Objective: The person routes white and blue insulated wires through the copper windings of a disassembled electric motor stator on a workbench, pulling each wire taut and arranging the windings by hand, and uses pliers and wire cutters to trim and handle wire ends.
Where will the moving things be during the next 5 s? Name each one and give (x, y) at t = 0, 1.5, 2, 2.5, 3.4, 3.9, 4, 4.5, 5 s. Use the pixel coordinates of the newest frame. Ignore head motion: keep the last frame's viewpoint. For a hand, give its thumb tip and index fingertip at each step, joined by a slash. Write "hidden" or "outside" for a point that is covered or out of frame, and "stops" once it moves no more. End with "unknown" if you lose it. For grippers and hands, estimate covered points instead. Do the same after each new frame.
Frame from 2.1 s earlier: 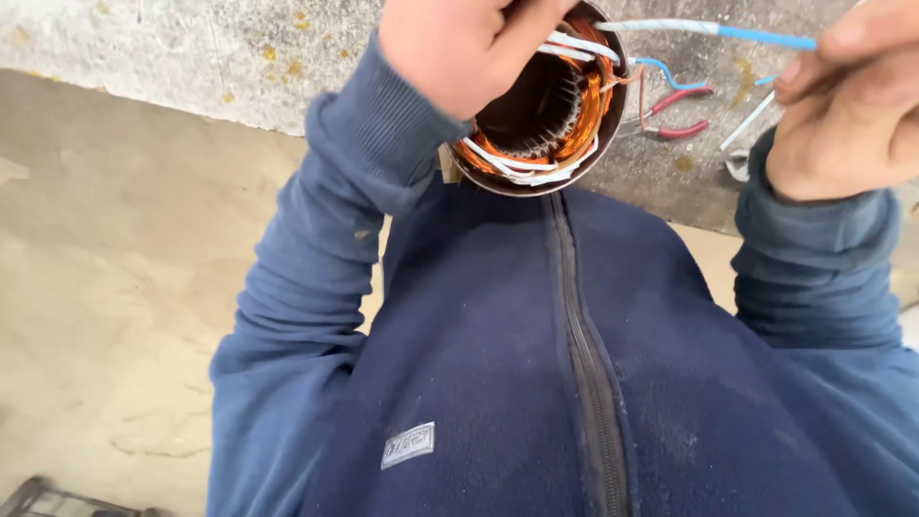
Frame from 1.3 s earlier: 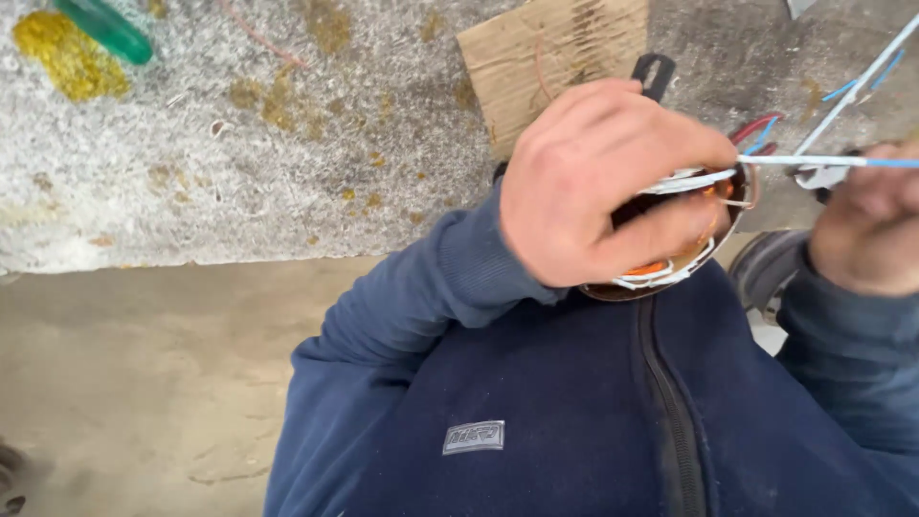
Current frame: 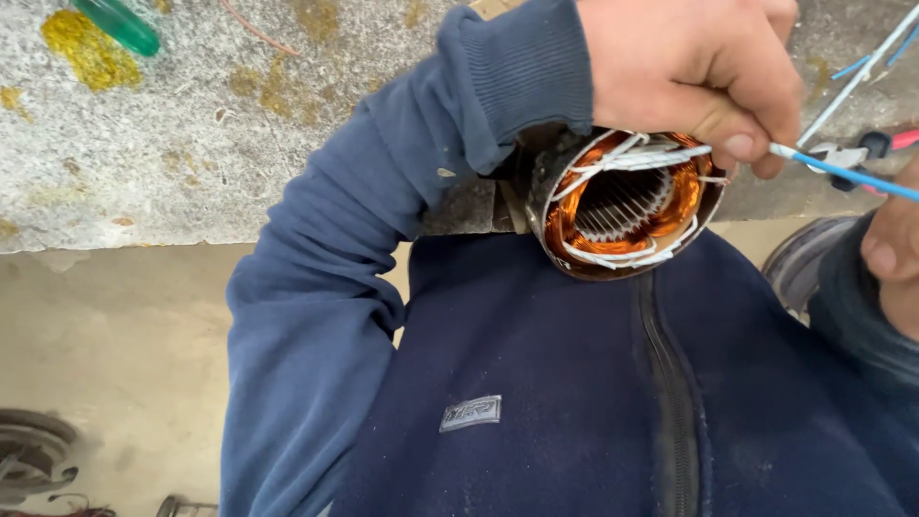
motor stator with copper windings: (620, 187) (620, 187) (620, 187) (620, 187) (620, 187) (620, 187) (620, 187) (626, 123) (616, 118)
blue lead wire with white sleeve: (818, 165) hidden hidden hidden hidden outside outside (777, 150) (768, 174)

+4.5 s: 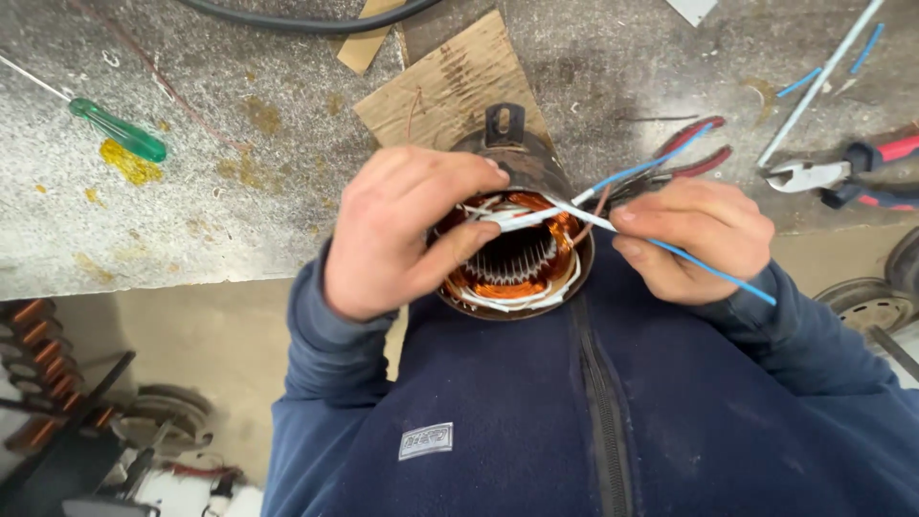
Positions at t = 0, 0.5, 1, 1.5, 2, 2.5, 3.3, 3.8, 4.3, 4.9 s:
motor stator with copper windings: (510, 230) (521, 215) (528, 193) (535, 182) (543, 186) (535, 190) (527, 166) (513, 176) (504, 174) (502, 177)
blue lead wire with white sleeve: (646, 240) (655, 253) (720, 226) (708, 257) (752, 251) (746, 220) (688, 209) (552, 264) (548, 240) (553, 242)
left hand: (490, 230)/(495, 182) (460, 206)/(454, 160) (450, 190)/(441, 159) (440, 185)/(430, 162) (430, 191)/(425, 160) (404, 189)/(416, 169) (513, 210)/(510, 144) (522, 209)/(525, 140) (514, 206)/(524, 145) (496, 204)/(522, 141)
right hand: (618, 234)/(629, 218) (654, 255)/(659, 235) (694, 227)/(721, 225) (704, 254)/(725, 248) (769, 244)/(773, 236) (718, 213)/(733, 234) (665, 201)/(675, 186) (570, 253)/(549, 228) (583, 265)/(547, 239) (580, 259)/(543, 245)

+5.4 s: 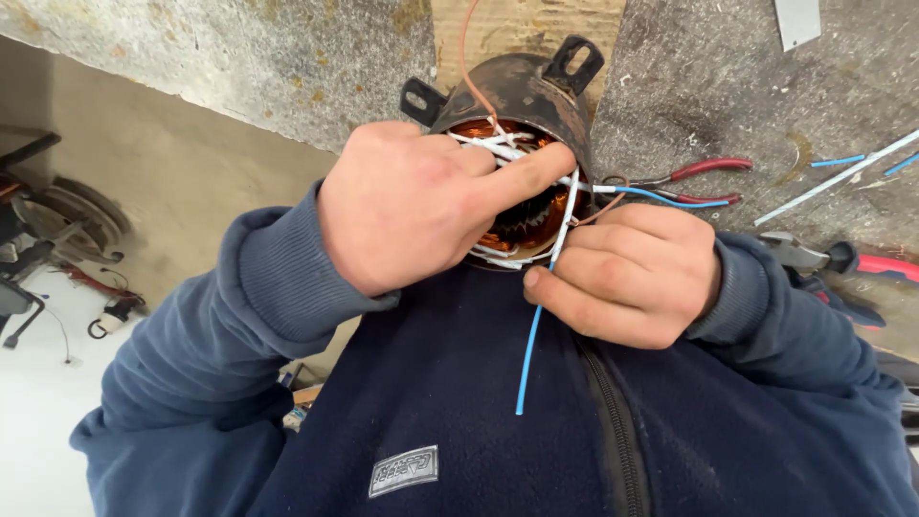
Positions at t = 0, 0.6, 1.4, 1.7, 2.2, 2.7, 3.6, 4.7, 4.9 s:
motor stator with copper windings: (513, 151) (480, 165) (488, 160) (511, 137) (525, 125) (508, 112) (541, 162) (548, 133) (541, 131)
blue lead wire with white sleeve: (550, 269) (585, 255) (555, 253) (517, 254) (549, 204) (548, 193) (561, 237) (561, 223) (555, 222)
steel knife blade: (797, 22) (797, 22) (797, 22) (797, 22) (797, 22) (797, 22) hidden (708, 307) (690, 295)
left hand: (495, 201)/(561, 144) (491, 200)/(535, 145) (500, 187)/(534, 135) (515, 215)/(563, 172) (509, 213)/(558, 198) (516, 213)/(545, 194) (534, 243)/(570, 242) (535, 231)/(566, 229) (536, 224)/(564, 221)
right hand: (556, 281)/(534, 275) (565, 276)/(576, 269) (553, 284)/(537, 272) (538, 278)/(498, 257) (579, 329)/(605, 262) (534, 327)/(600, 294) unknown

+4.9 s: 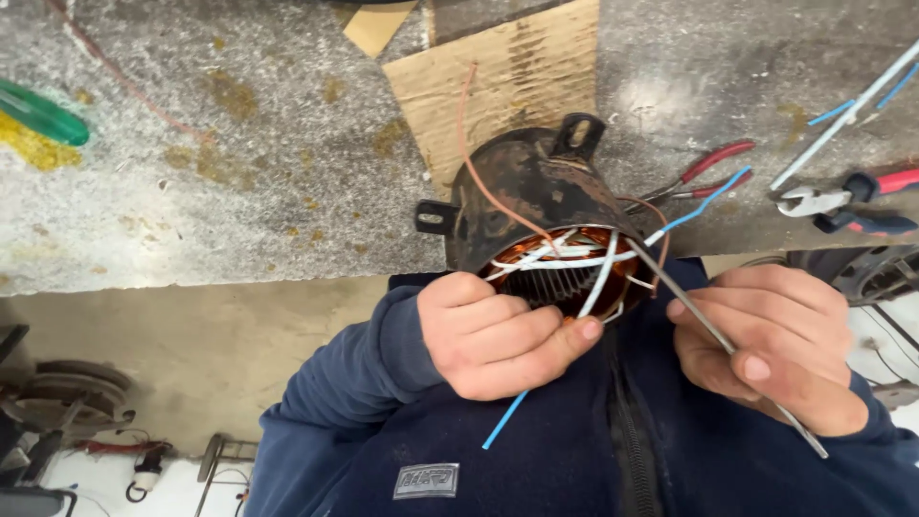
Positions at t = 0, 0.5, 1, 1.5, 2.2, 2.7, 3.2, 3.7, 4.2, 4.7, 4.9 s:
motor stator with copper windings: (546, 225) (536, 219) (535, 219) (533, 219) (535, 226) (562, 297) (570, 276) (551, 277) (563, 318) (543, 296) (566, 338)
blue lead wire with white sleeve: (582, 316) (579, 307) (578, 308) (577, 309) (581, 311) (607, 341) (581, 308) (612, 325) (665, 257) (613, 271) (614, 289)
steel knife blade: (728, 348) (753, 324) (744, 325) (770, 289) (792, 198) (768, 129) (747, 64) stops
left hand: (561, 315)/(592, 321) (562, 309)/(587, 314) (564, 311)/(585, 317) (562, 309)/(583, 316) (562, 315)/(589, 322) (582, 359)/(629, 362) (565, 264)/(581, 242) (569, 261)/(571, 235) (574, 273)/(603, 265) (556, 252)/(574, 250) (595, 304)/(613, 297)
right hand: (717, 330)/(763, 328) (721, 292)/(738, 297) (749, 356)/(762, 316) (791, 304)/(727, 276) (889, 199)/(808, 180) (731, 93)/(791, 101) (594, 382)/(602, 382) (608, 369)/(622, 375) (719, 285)/(716, 264) (652, 305)/(655, 282) (650, 318)/(643, 286)

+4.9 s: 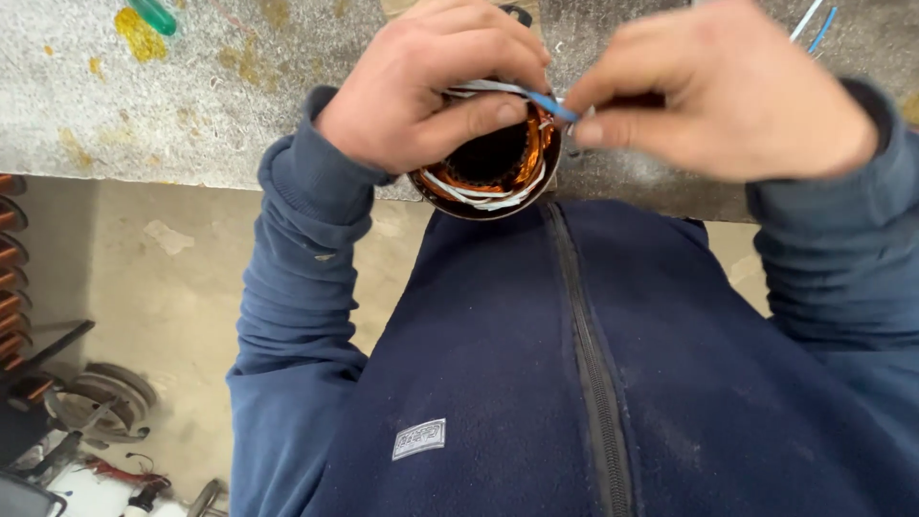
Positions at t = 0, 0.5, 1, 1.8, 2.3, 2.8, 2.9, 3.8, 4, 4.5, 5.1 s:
motor stator with copper windings: (488, 144) (507, 149) (514, 130) (522, 134) (536, 135) (533, 142) (532, 144) (532, 114) (534, 111) (541, 114) (530, 115)
blue lead wire with white sleeve: (534, 98) (535, 102) (552, 84) (555, 91) (568, 86) (575, 97) (575, 94) (545, 90) (551, 95) (553, 99) (595, 89)
blue lead wire with white sleeve: (599, 83) (599, 83) (599, 83) (581, 101) (589, 104) (586, 111) (588, 111) (586, 96) (585, 99) (605, 98) (609, 93)
left hand: (511, 102)/(521, 82) (504, 87)/(504, 78) (497, 82)/(488, 74) (504, 87)/(514, 78) (512, 101)/(533, 82) (535, 97)/(538, 83) (539, 96)/(539, 83) (505, 94)/(529, 75) (520, 98)/(534, 77) (503, 99)/(512, 83) (530, 97)/(530, 71)
right hand: (586, 150)/(575, 115) (555, 125)/(548, 84) (605, 87)/(601, 58) (633, 103)/(607, 91) (658, 105)/(609, 91) (666, 102)/(608, 97) (670, 103)/(611, 98) (610, 106)/(593, 85) (604, 110)/(591, 88) (596, 120)/(597, 93) (626, 96)/(630, 76)

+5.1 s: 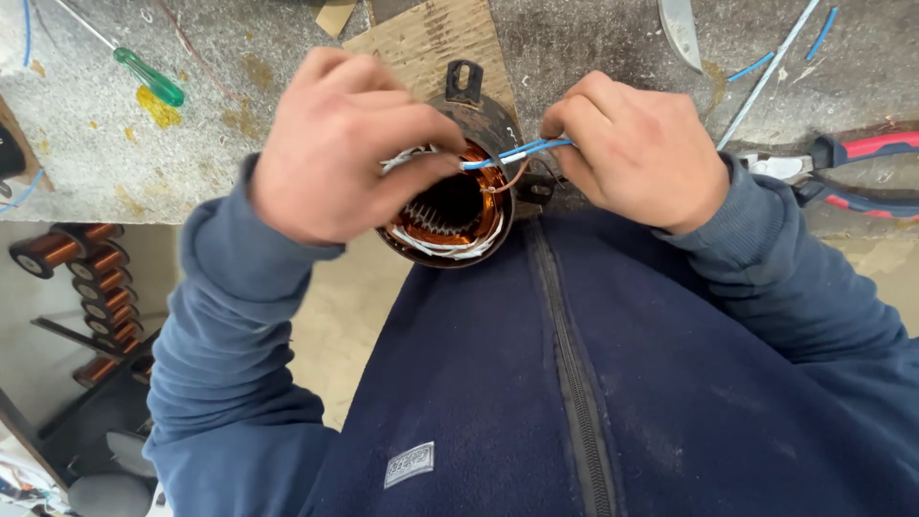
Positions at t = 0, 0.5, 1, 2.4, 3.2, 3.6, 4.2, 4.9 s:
motor stator with copper windings: (452, 184) (450, 192) (451, 191) (437, 204) (432, 211) (429, 211) (441, 202) (443, 204)
blue lead wire with white sleeve: (517, 151) (529, 153) (507, 156) (518, 168) (484, 178) (506, 169) (497, 180) (480, 186)
blue lead wire with white sleeve: (538, 148) (549, 148) (537, 152) (540, 169) (506, 176) (513, 170) (520, 179) (484, 186)
left hand: (451, 168)/(445, 147) (466, 164)/(467, 147) (464, 141)/(448, 127) (426, 194)/(431, 162) (436, 178)/(432, 172) (446, 167)/(439, 149) (452, 180)/(463, 151) (451, 208)/(463, 179)
right hand: (557, 148)/(554, 132) (578, 147)/(579, 130) (552, 161)/(534, 141) (569, 172)/(558, 144) (516, 178)/(527, 166) (522, 166)/(530, 158) (507, 197)/(503, 171) (497, 179)/(494, 164)

